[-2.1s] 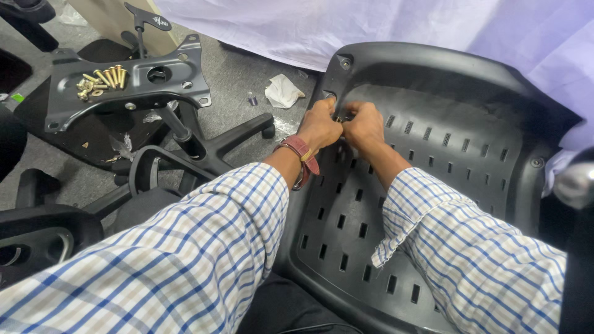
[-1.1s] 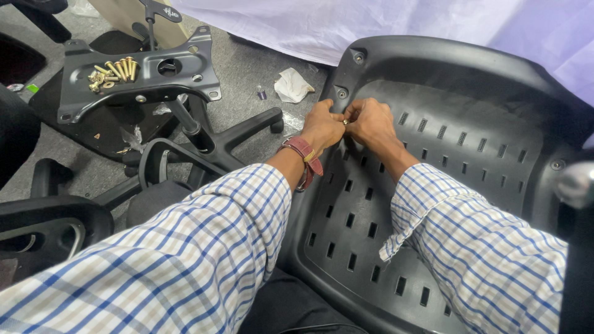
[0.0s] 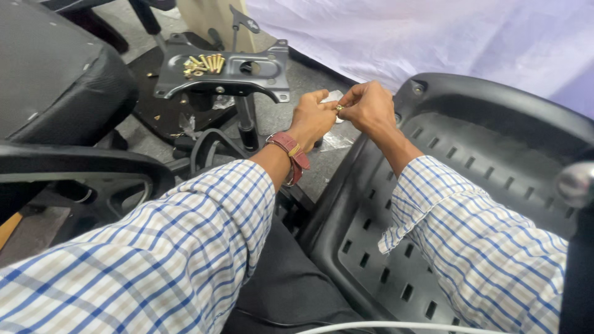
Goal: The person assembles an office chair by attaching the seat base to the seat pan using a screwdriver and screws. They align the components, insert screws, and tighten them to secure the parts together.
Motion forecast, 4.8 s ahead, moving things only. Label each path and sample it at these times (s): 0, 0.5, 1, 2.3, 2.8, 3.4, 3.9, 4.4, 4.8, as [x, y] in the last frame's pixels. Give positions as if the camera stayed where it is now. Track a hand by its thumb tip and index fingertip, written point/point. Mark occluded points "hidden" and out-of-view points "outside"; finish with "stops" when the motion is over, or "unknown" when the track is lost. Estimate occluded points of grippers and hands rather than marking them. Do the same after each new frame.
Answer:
black padded chair seat: [46, 74] [46, 74] [46, 74] [46, 74] [46, 74] [46, 74] [46, 74] outside outside
black loop armrest with lattice bracket: [84, 167] [84, 167] [84, 167] [84, 167] [84, 167] [84, 167] [84, 167] outside outside
brass screw: [339, 109] [245, 75] [212, 70] [206, 67] [206, 86] hidden hidden hidden hidden
left hand: [334, 113]/[324, 91] [241, 75]/[229, 62] [207, 70]/[188, 47] [205, 83]/[186, 51] [207, 97]/[188, 69] [81, 83]/[84, 55] outside outside outside
right hand: [342, 114]/[345, 107] [243, 82]/[247, 72] [206, 73]/[219, 69] [209, 83]/[219, 73] [205, 97]/[214, 86] [97, 73]/[97, 61] outside outside outside

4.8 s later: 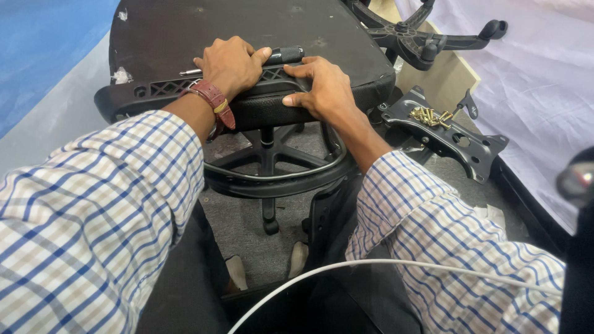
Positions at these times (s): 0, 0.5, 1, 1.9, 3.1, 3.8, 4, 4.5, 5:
black padded chair seat: [243, 28] [250, 25] [255, 22] [198, 32] [182, 53] [179, 53] [173, 52] [168, 57] [169, 59]
black loop armrest with lattice bracket: [237, 88] [259, 78] [239, 80] [255, 100] [321, 46] [328, 36] [323, 36] [319, 41] [320, 48]
left hand: [268, 52]/[255, 60] [278, 53]/[262, 52] [250, 54]/[245, 36] [256, 58]/[237, 49] [266, 71]/[266, 51] [271, 50]/[267, 33] [267, 48]/[264, 34] [264, 57]/[259, 50] [265, 142]/[257, 55]
right hand: [287, 104]/[286, 66] [309, 95]/[303, 57] [270, 72]/[294, 52] [280, 83]/[285, 62] [246, 112]/[279, 78] [266, 114]/[287, 58] [261, 109]/[282, 55] [259, 119]/[280, 63] [287, 112]/[351, 58]

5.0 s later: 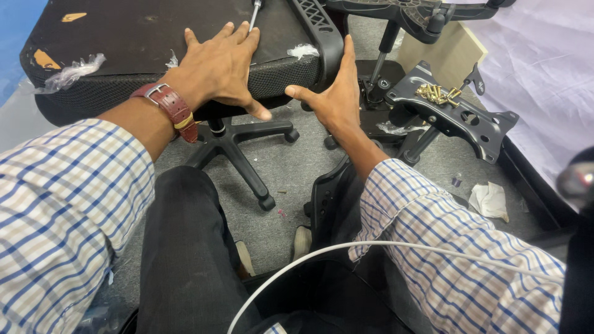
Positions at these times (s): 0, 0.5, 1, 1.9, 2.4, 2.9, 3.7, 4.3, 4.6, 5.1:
black-handled screwdriver: [256, 8] [256, 8] [256, 8] hidden hidden hidden [557, 80] outside [580, 183] [571, 176]
black padded chair seat: [158, 32] [151, 30] [131, 19] [138, 26] stops
black loop armrest with lattice bracket: [320, 23] [311, 24] [287, 25] [336, 83] stops
left hand: [263, 123]/[253, 31] [242, 107]/[243, 32] [221, 101]/[213, 26] [284, 32]/[287, 26] outside unknown
right hand: [285, 92]/[352, 32] [282, 88]/[341, 37] [294, 102]/[318, 47] [289, 51]/[298, 17] [317, 16]/[321, 19] [361, 24]/[361, 15] [492, 81]/[483, 80] [562, 145]/[550, 145] [559, 167]/[549, 170] [551, 165]/[542, 170]

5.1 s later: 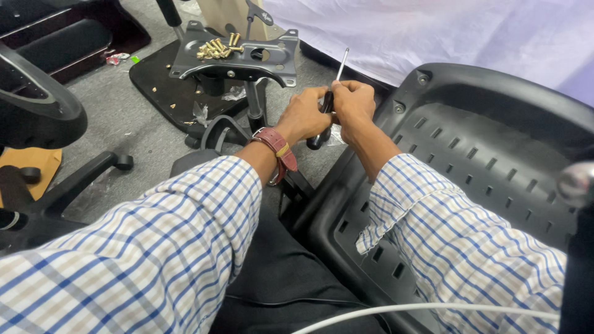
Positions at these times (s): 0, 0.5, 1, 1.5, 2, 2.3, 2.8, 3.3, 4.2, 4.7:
black-handled screwdriver: [330, 96] [271, 84] [156, 65] [56, 70] outside outside outside outside outside outside
black loop armrest with lattice bracket: [39, 104] [39, 104] [39, 104] [39, 104] outside outside outside outside outside hidden
left hand: [336, 119]/[323, 87] [275, 98]/[267, 72] [157, 79]/[159, 69] outside outside outside outside outside outside outside
right hand: [335, 82]/[334, 89] [270, 62]/[273, 73] [151, 47]/[161, 67] [35, 49]/[49, 66] outside outside outside outside outside outside

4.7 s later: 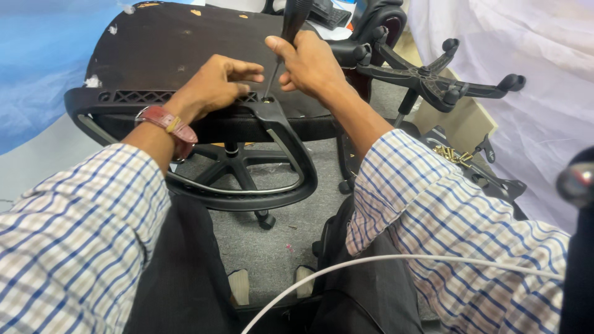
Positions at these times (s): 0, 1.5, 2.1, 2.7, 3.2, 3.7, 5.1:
brass screw: [266, 100] [273, 108] [276, 113] [273, 108] [275, 108] [275, 105] [273, 102]
left hand: [244, 92]/[261, 70] [275, 95]/[280, 90] [282, 94]/[282, 88] [284, 91]/[290, 79] [284, 94]/[285, 84] [286, 94]/[280, 83] [290, 84]/[294, 73]
right hand: [269, 39]/[282, 57] [260, 43]/[279, 34] [266, 30]/[282, 2] [269, 17]/[274, 10] [274, 16]/[282, 13] [279, 11]/[300, 19] [286, 11]/outside

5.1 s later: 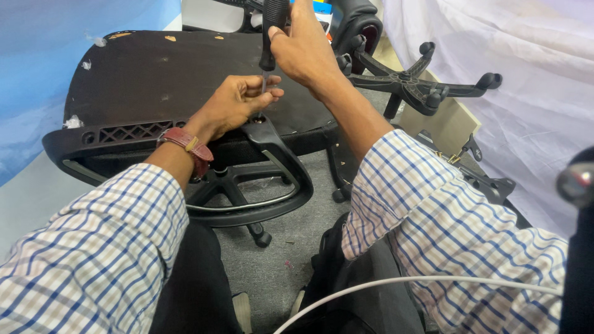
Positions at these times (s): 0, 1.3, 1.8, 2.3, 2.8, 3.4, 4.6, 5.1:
left hand: [276, 100]/[279, 89] [272, 110]/[264, 100] [270, 103]/[272, 95] [271, 102]/[278, 90] [272, 104]/[278, 94] [269, 106]/[269, 98] [263, 119]/[261, 115] [266, 109]/[270, 110]
right hand: [266, 31]/[279, 1] [244, 26]/[260, 27] [255, 28]/[274, 36] [250, 24]/[265, 28] [251, 22]/[265, 32] [249, 22]/[265, 32] [260, 21]/[271, 40] [289, 23]/[297, 48]

